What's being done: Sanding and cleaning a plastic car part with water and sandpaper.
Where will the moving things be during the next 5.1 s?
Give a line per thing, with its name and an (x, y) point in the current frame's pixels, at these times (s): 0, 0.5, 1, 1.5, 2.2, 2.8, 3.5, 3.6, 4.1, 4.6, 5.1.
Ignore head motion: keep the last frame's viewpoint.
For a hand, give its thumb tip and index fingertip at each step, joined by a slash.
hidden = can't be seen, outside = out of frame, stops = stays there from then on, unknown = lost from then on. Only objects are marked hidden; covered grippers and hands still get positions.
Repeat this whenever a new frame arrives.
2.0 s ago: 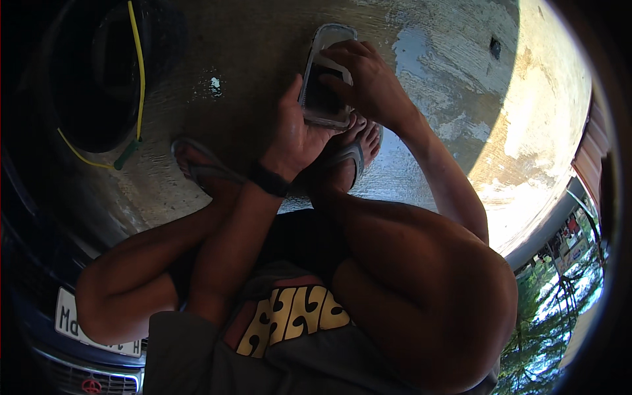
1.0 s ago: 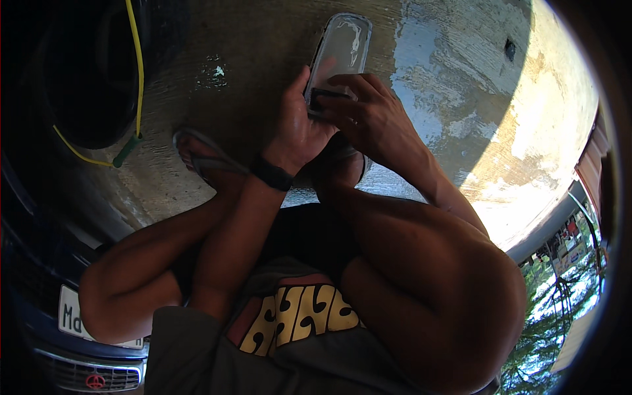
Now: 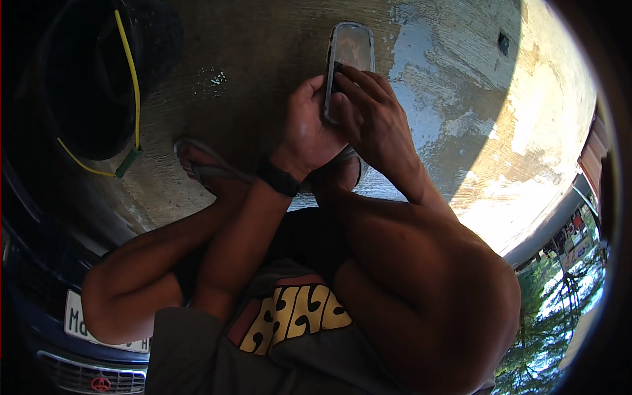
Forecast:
clear plastic car light lens: (350, 71) (367, 101) (373, 103) (374, 100) (369, 99) (377, 104) (375, 106) (380, 105) (379, 104) (378, 104) (371, 103)
folded black sandpaper piece: (338, 79) (368, 118) (369, 121) (370, 95) (364, 92) (378, 75) (382, 74) (382, 115) (382, 111) (383, 107) (376, 106)
left hand: (313, 73)/(352, 73) (339, 96)/(385, 106) (346, 93)/(388, 104) (341, 93)/(379, 93) (347, 94)/(384, 99) (351, 93)/(386, 102) (352, 91)/(390, 95) (353, 92)/(390, 98) (355, 90)/(394, 99) (344, 93)/(387, 101) (357, 91)/(392, 97)
right hand: (339, 101)/(340, 81) (338, 159)/(361, 117) (352, 151)/(363, 117) (352, 134)/(364, 101) (349, 131)/(363, 98) (358, 113)/(368, 87) (374, 108)/(377, 82) (375, 132)/(378, 107) unknown

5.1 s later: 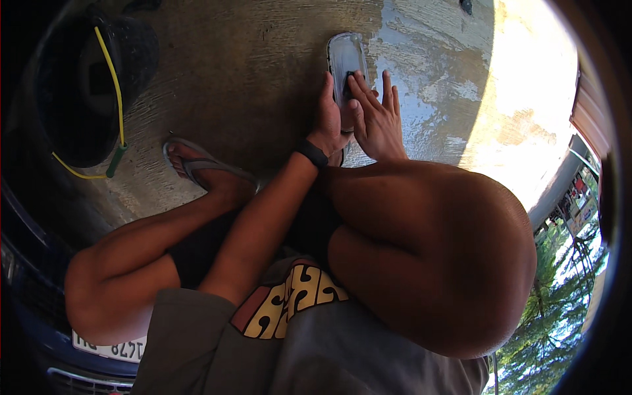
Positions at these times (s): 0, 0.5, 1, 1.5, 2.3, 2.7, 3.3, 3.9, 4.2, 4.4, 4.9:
clear plastic car light lens: (349, 81) (354, 82) (355, 81) (354, 84) (356, 84) (350, 83) (349, 83) (366, 83) (360, 84) stops
folded black sandpaper piece: (353, 82) (355, 65) (358, 81) (351, 57) (352, 96) (346, 97) (352, 80) (367, 53) (361, 71) (359, 96) hidden
right hand: (359, 96)/(358, 71) (352, 93)/(355, 67) (349, 95)/(354, 68) (344, 92)/(349, 64) (346, 114)/(346, 87) (344, 113)/(341, 86) (364, 103)/(361, 81) (359, 83)/(360, 59) (357, 90)/(359, 66) (354, 112)/(355, 86) unknown

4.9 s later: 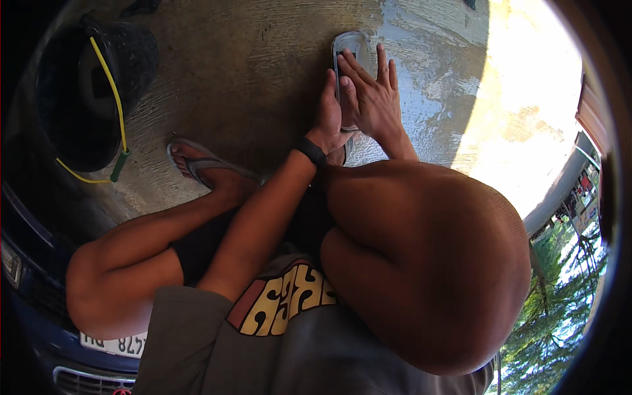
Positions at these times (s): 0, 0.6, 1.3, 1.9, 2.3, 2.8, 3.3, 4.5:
folded black sandpaper piece: hidden hidden (359, 103) (355, 70) (358, 108) (354, 78) (348, 96) (349, 42)

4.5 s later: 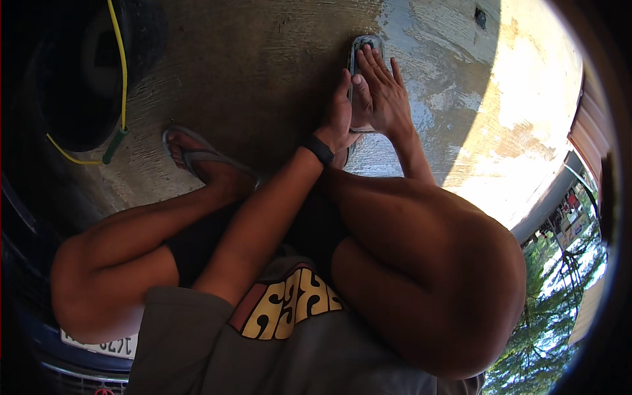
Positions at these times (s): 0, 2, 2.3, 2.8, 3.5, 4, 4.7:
folded black sandpaper piece: (365, 47) (367, 67) (367, 102) (373, 55) (368, 55) (364, 73) (359, 99)
right hand: (358, 90)/(364, 62) (363, 92)/(365, 68) (361, 123)/(363, 99) (369, 87)/(366, 67) (363, 89)/(363, 67) unknown

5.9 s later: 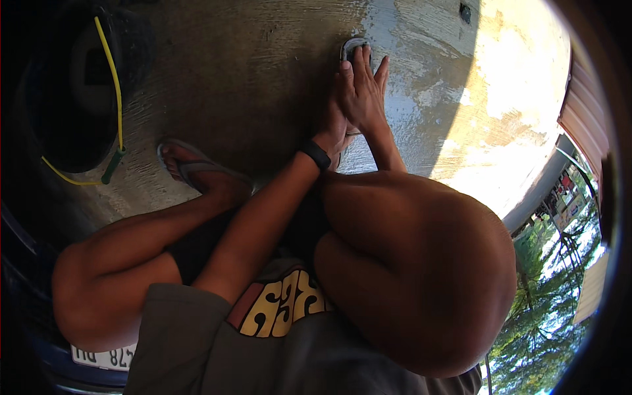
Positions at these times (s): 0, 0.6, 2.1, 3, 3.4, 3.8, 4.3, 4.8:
clear plastic car light lens: (355, 83) (349, 87) (349, 88) (78, 86) (106, 71) (15, 151) hidden outside
folded black sandpaper piece: (357, 53) (352, 99) (349, 105) (300, 5) (301, 43) (293, 19) outside hidden
left hand: (333, 73)/(364, 75) (330, 76)/(366, 87) (327, 79)/(359, 85) (74, 100)/(84, 88) (98, 81)/(105, 83) (20, 153)/(18, 143) unknown
right hand: (341, 78)/(354, 58) (358, 114)/(360, 91) (346, 111)/(354, 84) (320, 7)/(311, 2) (312, 20)/(309, 32) outside outside unknown

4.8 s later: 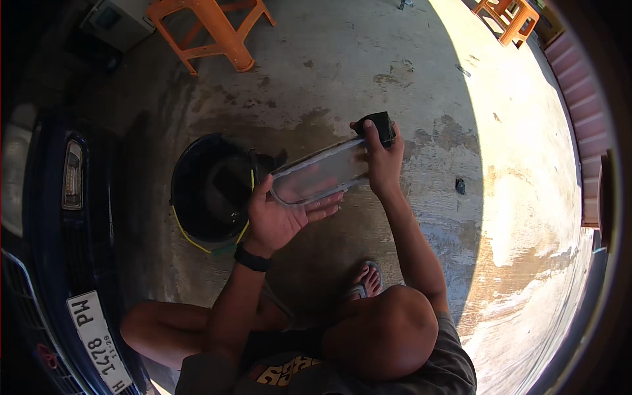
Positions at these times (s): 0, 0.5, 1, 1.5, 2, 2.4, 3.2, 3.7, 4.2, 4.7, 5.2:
clear plastic car light lens: (322, 173) (326, 208) (334, 233) (336, 230) (333, 235) (335, 235) (347, 237) (365, 257) stops
folded black sandpaper piece: (375, 128) (300, 113) (254, 149) (224, 175) (221, 183) (219, 189) (340, 233) (361, 239) (358, 255) (359, 246) (360, 240)
left hand: (264, 168)/(309, 157) (306, 197)/(341, 203) (317, 226)/(346, 230) (316, 222)/(344, 223) (318, 227)/(347, 234) (319, 229)/(348, 235) (330, 237)/(354, 237) (351, 255)/(370, 256) stops
right hand: (373, 119)/(369, 124) (297, 114)/(305, 119) (240, 182)/(242, 177) (224, 186)/(228, 176) (233, 184)/(233, 183) (236, 193)/(228, 188) (339, 258)/(338, 238) (354, 260)/(359, 243) (356, 270)/(359, 256) (351, 261)/(356, 247) (350, 260)/(356, 243)

